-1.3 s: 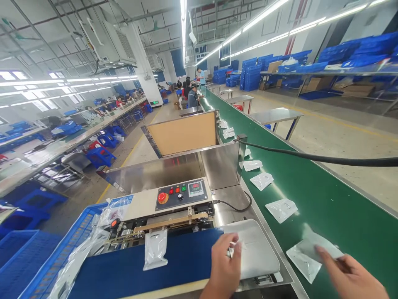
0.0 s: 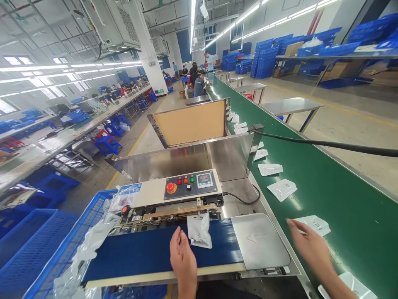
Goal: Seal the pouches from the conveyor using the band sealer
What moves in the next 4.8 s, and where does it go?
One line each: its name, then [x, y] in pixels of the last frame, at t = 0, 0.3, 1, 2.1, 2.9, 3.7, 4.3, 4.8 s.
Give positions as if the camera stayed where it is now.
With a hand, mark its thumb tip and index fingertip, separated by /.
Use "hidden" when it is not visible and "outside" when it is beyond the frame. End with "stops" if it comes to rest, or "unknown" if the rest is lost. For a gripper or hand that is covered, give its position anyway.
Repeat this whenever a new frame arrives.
white plastic pouch: [353, 287] [351, 298] [257, 240] [181, 233] [181, 233] hidden hidden hidden
white plastic pouch: [313, 225] [313, 225] [313, 225] [350, 293] [257, 240] [234, 237] [203, 230] [171, 234]
white plastic pouch: [282, 189] [282, 189] [282, 189] [282, 189] [282, 189] [282, 189] [282, 189] [353, 281]
left hand: [183, 232]/[180, 228] [200, 232]/[201, 229] [240, 230]/[247, 243] [190, 243]/[191, 236] [236, 224]/[241, 237] [222, 225]/[223, 235] [192, 222]/[194, 224] [202, 227]/[203, 225]
right hand: [287, 221]/[287, 224] [352, 276]/[360, 297] [252, 233]/[254, 244] [345, 263]/[349, 272] [258, 227]/[262, 238] [238, 223]/[245, 232] [230, 212]/[233, 222] [349, 264]/[367, 282]

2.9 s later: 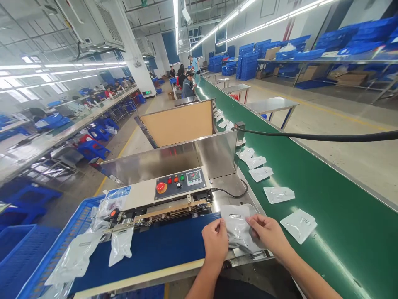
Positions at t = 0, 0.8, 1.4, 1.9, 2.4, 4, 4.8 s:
white plastic pouch: [239, 226] [222, 227] [194, 225] [163, 233] [163, 233] hidden hidden
white plastic pouch: [298, 225] [298, 225] [298, 225] [321, 252] [244, 222] [141, 242] hidden
white plastic pouch: [279, 194] [279, 194] [279, 194] [279, 194] [279, 194] hidden [222, 217]
left hand: [225, 216]/[230, 228] [212, 220]/[213, 229] [184, 219]/[186, 222] [193, 223]/[195, 221] [236, 215]/[244, 222] [253, 226]/[244, 208] [215, 208]/[217, 220]
right hand: [244, 216]/[248, 227] [227, 216]/[234, 224] [220, 206]/[222, 216] [322, 241]/[335, 254] [250, 219]/[244, 217] unknown

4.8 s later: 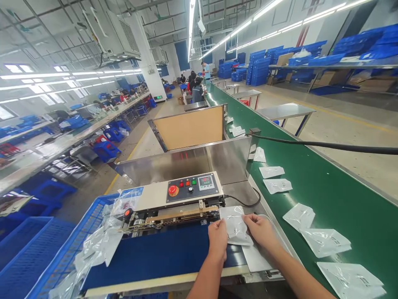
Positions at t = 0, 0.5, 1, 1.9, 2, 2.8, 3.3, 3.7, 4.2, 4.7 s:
white plastic pouch: [235, 225] [198, 233] [198, 233] [198, 233] hidden hidden hidden hidden hidden hidden
white plastic pouch: [351, 281] [351, 281] [272, 244] [227, 222] [225, 224] [177, 233] [177, 233] [177, 233] hidden hidden
white plastic pouch: [326, 242] [326, 242] [326, 242] [326, 242] [326, 242] [339, 240] [351, 239] [250, 221] [194, 214] [194, 214]
white plastic pouch: [299, 217] [299, 217] [299, 217] [299, 217] [299, 217] [299, 217] [299, 217] [299, 217] [299, 217] [389, 290]
left hand: [227, 214]/[229, 228] [184, 247]/[179, 239] [257, 246]/[256, 237] [219, 217]/[221, 229] [217, 216]/[219, 229] [195, 244]/[194, 241] [271, 236]/[274, 244] [228, 219]/[229, 233] [189, 226]/[188, 225] [213, 230]/[215, 230]
right hand: [241, 214]/[244, 224] [288, 223]/[290, 223] unknown

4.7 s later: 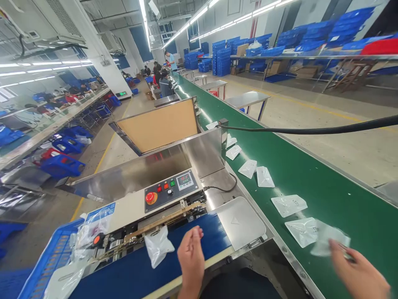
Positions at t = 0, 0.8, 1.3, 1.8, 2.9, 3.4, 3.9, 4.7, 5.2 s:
white plastic pouch: [328, 239] [222, 222] [186, 233] [186, 233] hidden hidden hidden hidden hidden
white plastic pouch: [303, 231] [303, 231] [303, 231] [337, 222] [199, 221] [167, 240] [167, 240] [167, 240] hidden
white plastic pouch: [289, 204] [289, 204] [289, 204] [289, 204] [289, 204] hidden hidden [215, 218] [183, 231]
left hand: [198, 230]/[201, 228] [211, 212]/[215, 223] [168, 247]/[168, 243] [226, 225]/[227, 221] [209, 211]/[212, 224] [173, 244]/[171, 238] [227, 222]/[227, 217] [207, 212]/[211, 222] [178, 240]/[177, 237]
right hand: [318, 232]/[320, 244] [226, 204]/[231, 213] [277, 202]/[282, 206] [321, 220]/[321, 225] [219, 206]/[226, 212] unknown

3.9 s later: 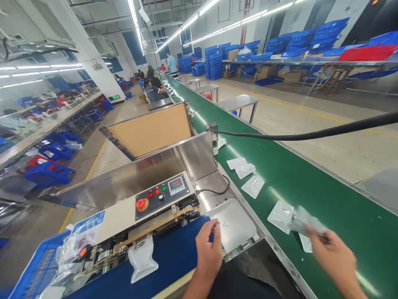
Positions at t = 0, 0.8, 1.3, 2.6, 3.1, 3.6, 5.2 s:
white plastic pouch: hidden [207, 222] [175, 237] [175, 237] hidden hidden hidden
white plastic pouch: [306, 242] [306, 242] hidden [213, 231] [190, 232] [160, 252] hidden
white plastic pouch: [281, 216] [281, 216] [281, 216] [239, 241] [217, 230] [208, 232] [134, 260]
white plastic pouch: [253, 186] [253, 186] [253, 186] [253, 186] [253, 186] [253, 186] [315, 225]
left hand: [217, 226]/[219, 221] [200, 216]/[204, 226] [169, 248]/[169, 245] [209, 221]/[215, 234] [179, 230]/[184, 230] [203, 225]/[212, 230] [193, 227]/[193, 225]

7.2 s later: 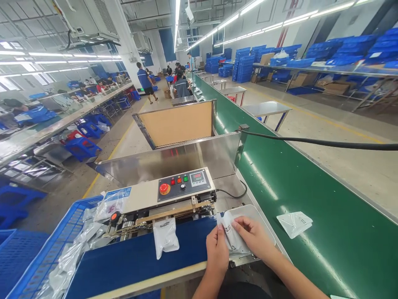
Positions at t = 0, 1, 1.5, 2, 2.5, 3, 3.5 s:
white plastic pouch: [235, 233] [213, 218] [213, 218] [213, 218] hidden hidden hidden
white plastic pouch: [338, 260] [338, 260] [316, 233] [299, 212] [242, 228] [229, 221] [197, 228]
left hand: [222, 222]/[229, 233] [179, 228]/[176, 226] [205, 216]/[202, 213] [235, 225]/[231, 222] [232, 222]/[238, 235] [222, 211]/[224, 223] [192, 234]/[192, 233]
right hand: [233, 221]/[232, 224] [271, 221]/[269, 224] unknown

